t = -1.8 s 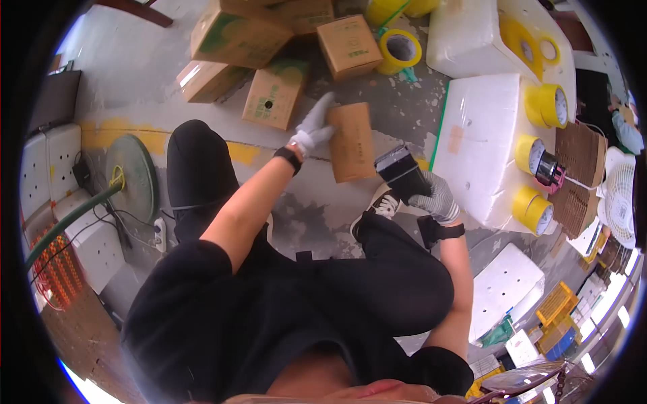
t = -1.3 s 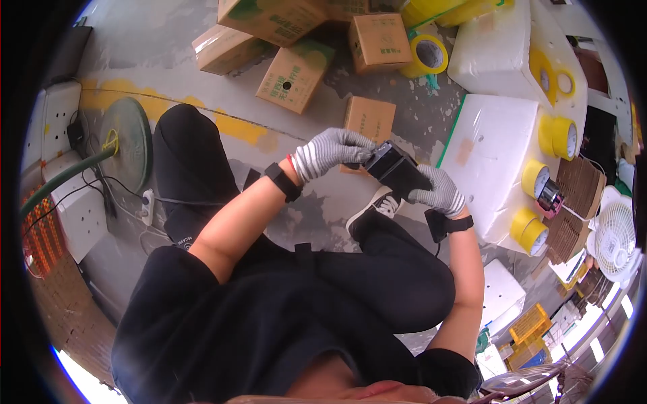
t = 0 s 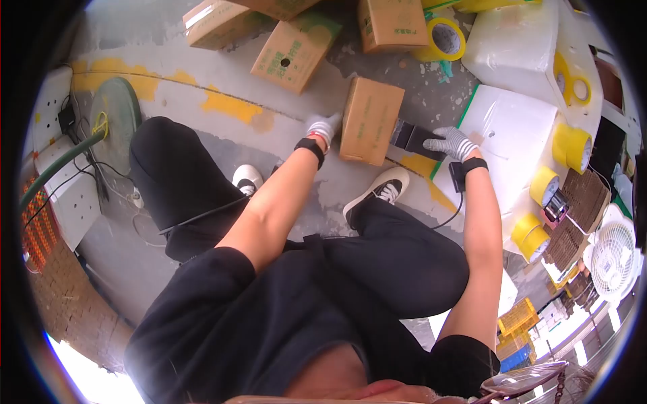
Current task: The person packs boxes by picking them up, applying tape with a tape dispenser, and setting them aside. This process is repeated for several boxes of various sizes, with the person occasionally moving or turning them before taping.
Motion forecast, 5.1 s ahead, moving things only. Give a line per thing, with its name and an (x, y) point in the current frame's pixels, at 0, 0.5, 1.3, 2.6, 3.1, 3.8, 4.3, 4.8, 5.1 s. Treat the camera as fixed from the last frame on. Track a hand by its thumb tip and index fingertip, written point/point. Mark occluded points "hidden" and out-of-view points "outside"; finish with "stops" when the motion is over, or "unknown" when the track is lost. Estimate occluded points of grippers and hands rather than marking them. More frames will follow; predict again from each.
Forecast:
black tape dispenser: (417, 139) (388, 151) (399, 146) (445, 160) (347, 45) (254, 79) (262, 87) (235, 93) (213, 104)
cardboard box with green print: (278, 7) (278, 7) (278, 7) (278, 7) outside (206, 91) (186, 90) (201, 101) (171, 104)
left hand: (338, 114)/(333, 119) (349, 100)/(335, 91) (381, 136)/(370, 90) outside outside (199, 116)/(199, 119) (214, 104)/(171, 96) (183, 114)/(182, 112) (177, 116)/(187, 110)
right hand: (423, 145)/(431, 141) (393, 158)/(396, 158) (391, 148)/(397, 125) (439, 177)/(446, 166) (348, 72)/(346, 61) (269, 90)/(269, 85) (276, 102)/(274, 93) (252, 100)/(248, 94) (227, 107)/(227, 100)

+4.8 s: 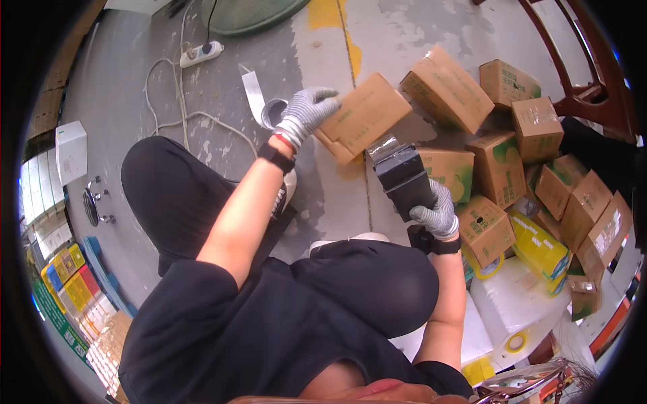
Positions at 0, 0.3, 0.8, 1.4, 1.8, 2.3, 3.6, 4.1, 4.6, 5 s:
black tape dispenser: (403, 180) (388, 165) (395, 170) (395, 169) (395, 165) (386, 160) (483, 256) (481, 156) (453, 103) (451, 84)
cardboard box with green print: (362, 117) (367, 106) (362, 119) (373, 113) (370, 106) (362, 100) outside outside stops
cardboard box with green print: (447, 90) (447, 90) (447, 90) (447, 90) (447, 90) (447, 90) (447, 90) (460, 103) (430, 62) (430, 62)
left hand: (341, 103)/(335, 93) (359, 125)/(366, 129) (346, 97)/(344, 97) (356, 117)/(350, 89) (350, 148)/(359, 97) (341, 140)/(346, 85) outside (436, 83)/(481, 77) (460, 45)/(457, 40) (448, 21)/(437, 18)
right hand: (411, 212)/(404, 189) (398, 194)/(395, 176) (404, 186)/(405, 181) (400, 177)/(404, 178) (402, 174)/(409, 179) (389, 159)/(400, 171) (483, 266)/(471, 263) (477, 174)/(472, 174) (446, 125)/(442, 111) (450, 96)/(449, 100)

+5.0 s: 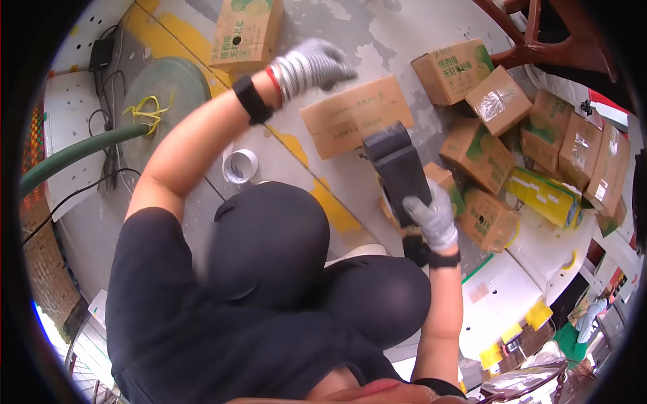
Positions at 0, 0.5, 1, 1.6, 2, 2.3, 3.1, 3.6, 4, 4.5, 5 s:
black tape dispenser: (397, 172) (383, 182) (377, 151) (378, 166) (398, 170) (459, 174) (327, 20) (463, 148) (487, 231) (515, 253) (520, 278)
cardboard box with green print: (246, 32) (246, 32) (246, 32) (246, 32) (246, 32) (246, 32) outside stops
cardboard box with green print: (357, 117) (358, 117) (365, 98) (372, 105) (363, 90) (310, 35) (300, 3) stops
left hand: (354, 76)/(340, 78) (344, 90)/(334, 88) (344, 116)/(354, 68) (350, 137)/(361, 77) (370, 104)/(342, 48) (292, 54)/(276, 23) outside unknown
right hand: (403, 200)/(403, 183) (385, 197)/(386, 191) (382, 166)/(385, 164) (380, 170)/(387, 177) (405, 157)/(399, 165) (465, 169)/(466, 184) (312, 23)/(338, 32) (453, 160)/(467, 168) (479, 248)/(484, 257) (506, 265)/(506, 277) (511, 292)/(511, 301)

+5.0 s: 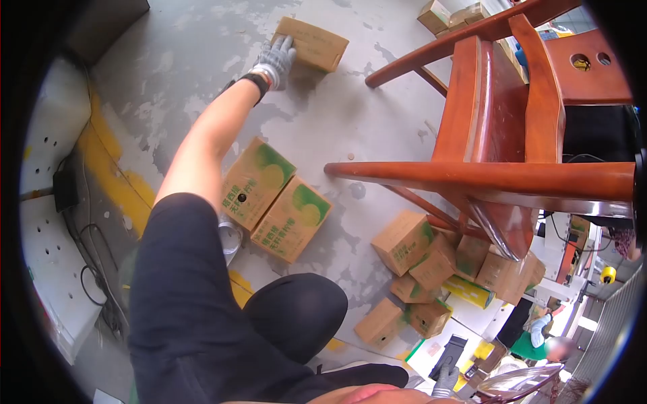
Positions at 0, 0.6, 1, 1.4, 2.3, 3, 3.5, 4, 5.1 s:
black tape dispenser: (449, 357) (440, 352) (446, 344) (427, 325) (410, 347) (365, 338) (361, 331) (364, 331) (385, 331)
cardboard box with green print: (310, 45) (302, 71) (217, 98) (212, 146) (224, 194) stops
cardboard box with green print: (433, 267) (433, 267) (433, 267) (433, 267) (424, 300) (361, 321) (328, 288) (350, 299) (327, 253)
left hand: (281, 72)/(290, 49) (276, 84)/(301, 42) (215, 121)/(200, 83) (216, 188)/(200, 145) (409, 318)/(424, 302) (361, 328)/(356, 326) (320, 280)/(314, 278) (335, 321)/(351, 302) (339, 271)/(356, 258)
right hand: (445, 365)/(446, 368) (439, 362)/(440, 367) (445, 351)/(444, 356) (427, 337)/(426, 332) (408, 360)/(405, 347) (371, 350)/(370, 341) (367, 339)/(367, 336) (369, 336)/(370, 334) (389, 333)/(386, 336)

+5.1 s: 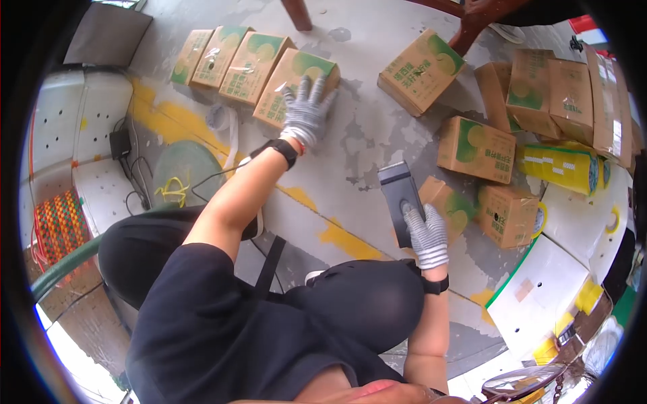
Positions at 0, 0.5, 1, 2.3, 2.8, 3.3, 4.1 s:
black tape dispenser: (401, 202) (417, 213) (412, 205) (416, 208) (389, 175) (402, 207) (468, 338)
cardboard box with green print: (296, 89) (285, 76) (302, 90) (290, 87) (290, 87) (290, 87) hidden
white label roll with loose strip: (222, 118) (222, 118) (222, 118) (222, 118) (222, 118) (227, 140) (481, 328)
left hand: (320, 110)/(334, 86) (319, 73)/(324, 53) (303, 49)/(303, 42) (246, 55)/(255, 44) (155, 154)/(150, 156) (223, 149)/(222, 143) (463, 320)/(475, 323)
right hand: (407, 204)/(409, 216) (422, 222)/(426, 228) (415, 217)/(420, 222) (419, 218)/(422, 224) (394, 185)/(403, 188) (404, 218)/(416, 220) (461, 345)/(465, 328)

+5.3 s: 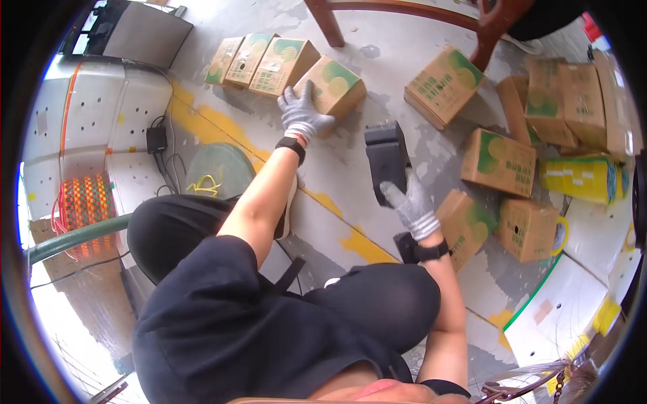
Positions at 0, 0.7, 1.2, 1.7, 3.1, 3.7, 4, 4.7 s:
black tape dispenser: (387, 162) (456, 211) (422, 215) (414, 192) (410, 193) (436, 213) (446, 235) (470, 273)
cardboard box with green print: (329, 91) (320, 78) stops
cardboard box with green print: (444, 87) (447, 87) (394, 134) (394, 134) (379, 124) (201, 57) (213, 58) (265, 84)
left hand: (331, 119)/(308, 82) (446, 121)/(436, 68) (383, 139)/(393, 163) (361, 87)/(358, 91) (384, 145)/(389, 99) (190, 51)/(197, 53) (189, 59)/(192, 57) (456, 236)/(443, 211)
right hand: (383, 184)/(392, 173) (443, 230)/(447, 215) (417, 248)/(417, 216) (419, 211)/(422, 202) (417, 181)/(415, 193) (451, 213)/(447, 218) (454, 247)/(454, 248) (462, 279)/(462, 271)

